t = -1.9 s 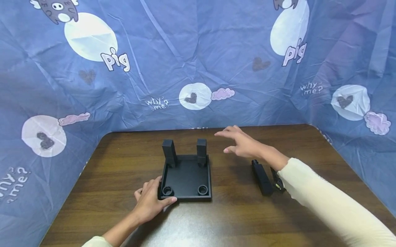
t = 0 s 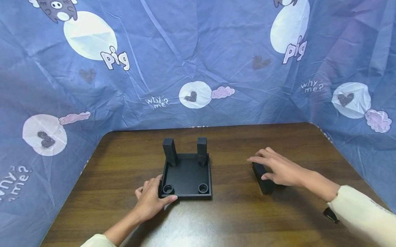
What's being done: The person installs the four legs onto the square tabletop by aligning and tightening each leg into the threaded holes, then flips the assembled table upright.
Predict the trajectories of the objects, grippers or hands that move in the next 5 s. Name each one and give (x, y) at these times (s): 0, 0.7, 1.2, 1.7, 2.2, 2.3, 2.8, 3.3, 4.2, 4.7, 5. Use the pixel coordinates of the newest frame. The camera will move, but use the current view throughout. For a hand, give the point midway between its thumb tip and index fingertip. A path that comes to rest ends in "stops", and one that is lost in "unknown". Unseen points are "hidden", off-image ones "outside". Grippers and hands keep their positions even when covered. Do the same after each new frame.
black square table leg: (262, 176) (262, 176) (262, 176) (262, 176) (262, 176) (263, 176) (263, 176) (263, 175) (257, 168) (252, 165) (245, 164)
right hand: (249, 167) (261, 172) (261, 175) (261, 177) (261, 181) (261, 182) (261, 182) (261, 183) (253, 165) (250, 161) (242, 161)

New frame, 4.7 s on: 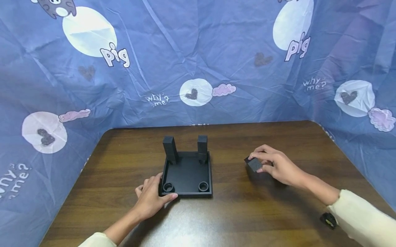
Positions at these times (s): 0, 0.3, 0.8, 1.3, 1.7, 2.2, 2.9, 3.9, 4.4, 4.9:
black square table leg: (253, 163) (246, 163) (235, 163) (226, 163) (217, 165) (208, 172) (206, 175) stops
right hand: (250, 160) (242, 160) (232, 160) (224, 159) (215, 159) (206, 165) (203, 167) (201, 171) (195, 166) (198, 167)

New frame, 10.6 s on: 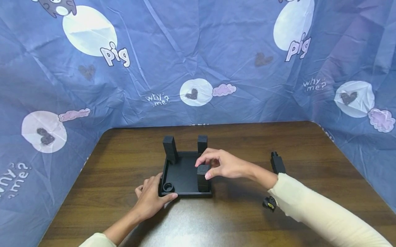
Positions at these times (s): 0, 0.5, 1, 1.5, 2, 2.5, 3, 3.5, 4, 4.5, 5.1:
black square table leg: (278, 165) (278, 165) (278, 165) (278, 165) (278, 165) (278, 165) (278, 165) (280, 169) (280, 169) (274, 164) (263, 153)
right hand: (198, 170) (198, 169) (209, 165) (235, 168) (260, 168) (277, 169) (279, 173) (278, 176) (276, 177) (267, 162) (260, 149)

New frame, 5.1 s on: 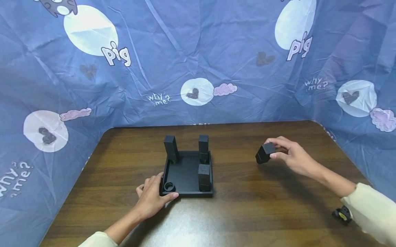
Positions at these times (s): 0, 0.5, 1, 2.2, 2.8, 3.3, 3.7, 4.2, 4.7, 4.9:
black square table leg: (265, 153) (248, 153) (227, 150) (180, 160) (167, 173) (165, 176) stops
right hand: (262, 149) (246, 147) (227, 144) (180, 152) (166, 164) (162, 168) (165, 169) stops

